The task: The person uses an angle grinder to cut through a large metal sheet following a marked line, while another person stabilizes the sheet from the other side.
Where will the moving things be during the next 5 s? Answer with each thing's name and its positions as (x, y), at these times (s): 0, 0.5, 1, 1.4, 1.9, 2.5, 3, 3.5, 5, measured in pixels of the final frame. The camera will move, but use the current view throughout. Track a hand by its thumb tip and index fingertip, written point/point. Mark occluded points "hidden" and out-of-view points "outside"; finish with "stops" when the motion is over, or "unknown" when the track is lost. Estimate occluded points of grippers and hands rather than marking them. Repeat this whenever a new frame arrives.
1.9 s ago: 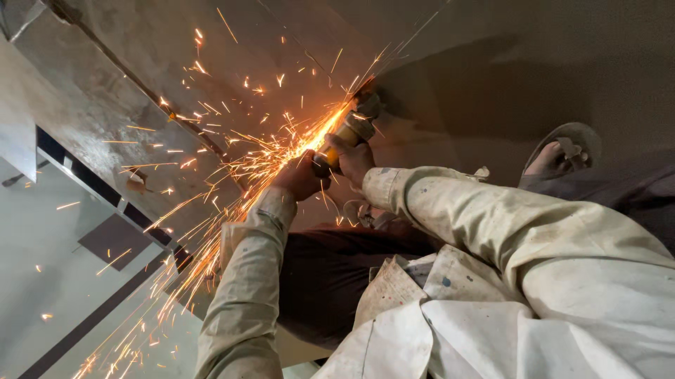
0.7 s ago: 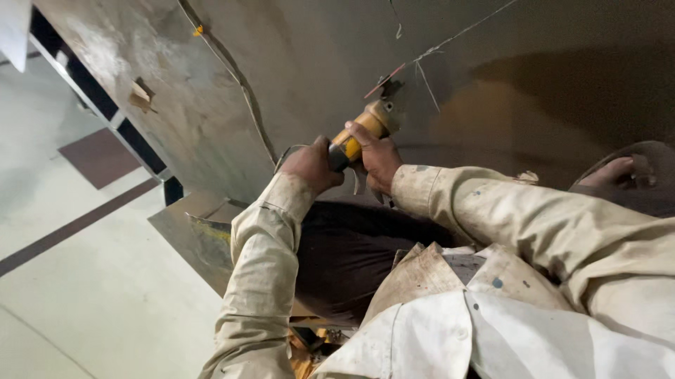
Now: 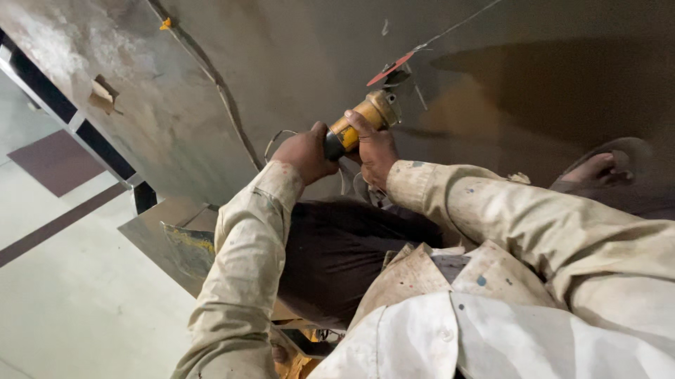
yellow angle grinder: (364, 117) (366, 111) (371, 109) (374, 105) (379, 101) stops
left hand: (335, 168)/(322, 138) (335, 164)/(325, 132) (340, 160)/(329, 132) (350, 159)/(334, 130) (347, 153)/(335, 127) stops
right hand: (353, 114)/(356, 118) (350, 111)/(352, 114) (356, 107)/(355, 110) (358, 104)/(357, 108) (361, 99)/(359, 109) stops

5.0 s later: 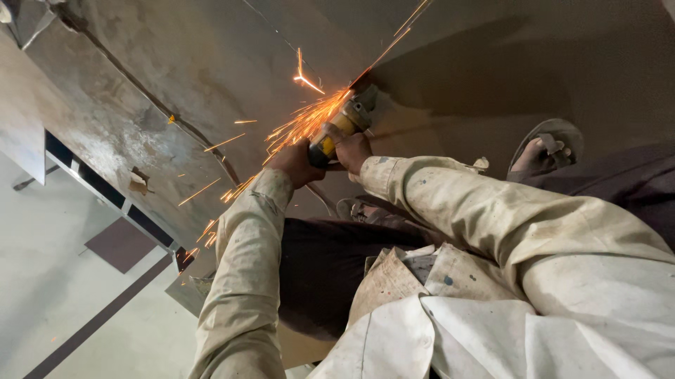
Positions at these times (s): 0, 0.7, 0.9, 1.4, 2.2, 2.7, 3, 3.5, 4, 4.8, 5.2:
left hand: (320, 176)/(309, 154) (322, 173)/(312, 150) (320, 174)/(308, 152) (321, 173)/(310, 150) (325, 173)/(315, 151) (323, 171)/(313, 149) (328, 169)/(316, 143) (332, 168)/(320, 139) (325, 174)/(311, 152) (330, 171)/(319, 146) (330, 173)/(319, 149)

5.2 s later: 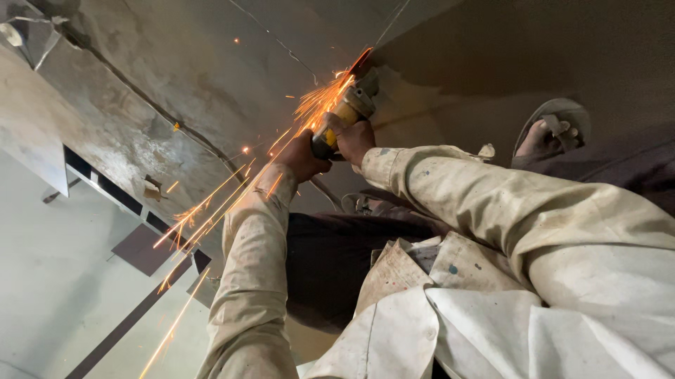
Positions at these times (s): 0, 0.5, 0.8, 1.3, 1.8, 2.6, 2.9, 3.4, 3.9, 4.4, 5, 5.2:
right hand: (326, 116)/(332, 131) (325, 117)/(332, 129) (327, 118)/(332, 128) (328, 115)/(333, 125) (328, 117)/(335, 127) (328, 114)/(336, 121) (330, 113)/(336, 125) (329, 111)/(339, 116) (327, 113)/(335, 120) stops

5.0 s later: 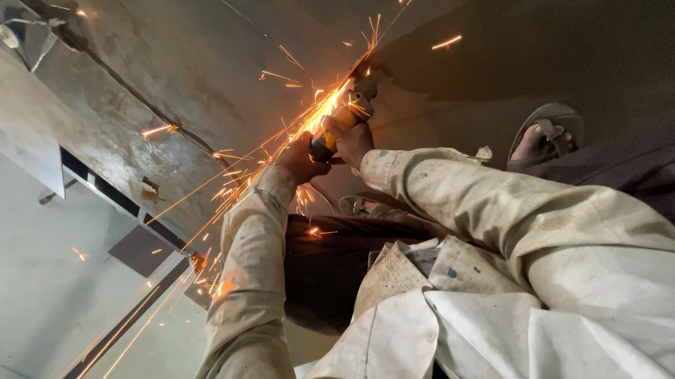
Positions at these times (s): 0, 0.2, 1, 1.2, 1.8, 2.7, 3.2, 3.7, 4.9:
left hand: (327, 169)/(319, 145) (323, 171)/(312, 149) (326, 168)/(317, 143) (326, 166)/(319, 142) (330, 164)/(320, 136) (327, 143)/(325, 150) (329, 143)/(318, 147) (326, 136)/(321, 150) (326, 138)/(315, 154)

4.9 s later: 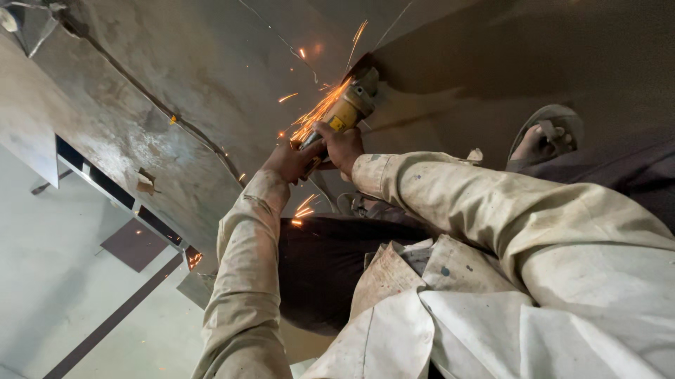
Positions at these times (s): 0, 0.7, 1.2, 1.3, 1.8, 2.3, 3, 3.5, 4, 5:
yellow angle grinder: (344, 114) (348, 108) (349, 111) (349, 109) (348, 108) (350, 106) stops
right hand: (318, 125)/(319, 137) (320, 119)/(328, 129) (322, 121)/(328, 135) (323, 121)/(330, 134) (323, 119)/(333, 129) (323, 116)/(331, 127) (321, 118)/(323, 133) (326, 115)/(335, 123) stops

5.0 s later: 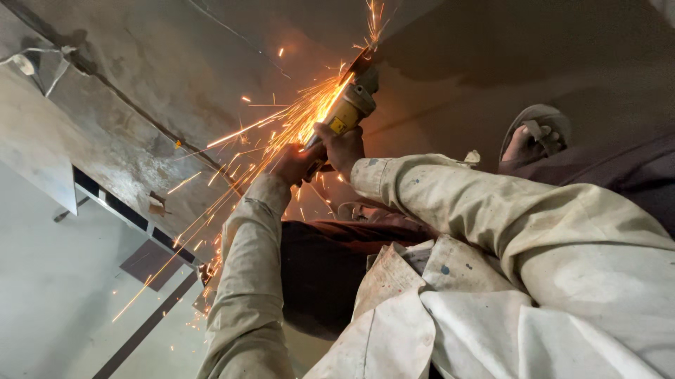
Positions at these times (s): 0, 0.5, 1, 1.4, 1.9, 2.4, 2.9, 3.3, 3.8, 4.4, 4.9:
yellow angle grinder: (345, 113) (346, 110) (346, 112) (346, 113) (344, 115) (342, 115) (338, 121) (328, 132) (294, 132) (255, 162) (246, 130)
left hand: (325, 146)/(316, 165) (324, 142)/(319, 159) (326, 145)/(317, 166) (326, 145)/(322, 164) (319, 154)/(308, 171) (322, 152)/(311, 171) (320, 152)/(308, 172) (310, 162)/(294, 185) (274, 174)/(263, 188) (251, 223)/(235, 225) (256, 178)/(228, 157)
right hand: (318, 125)/(332, 133) (319, 122)/(338, 127) (318, 124)/(331, 130) (318, 126)/(323, 136) (316, 128)/(335, 131) (316, 129)/(320, 137) (312, 135)/(314, 146) (301, 144)/(303, 158) (264, 146)/(273, 156) (234, 170)/(246, 173) (215, 151)/(230, 144)

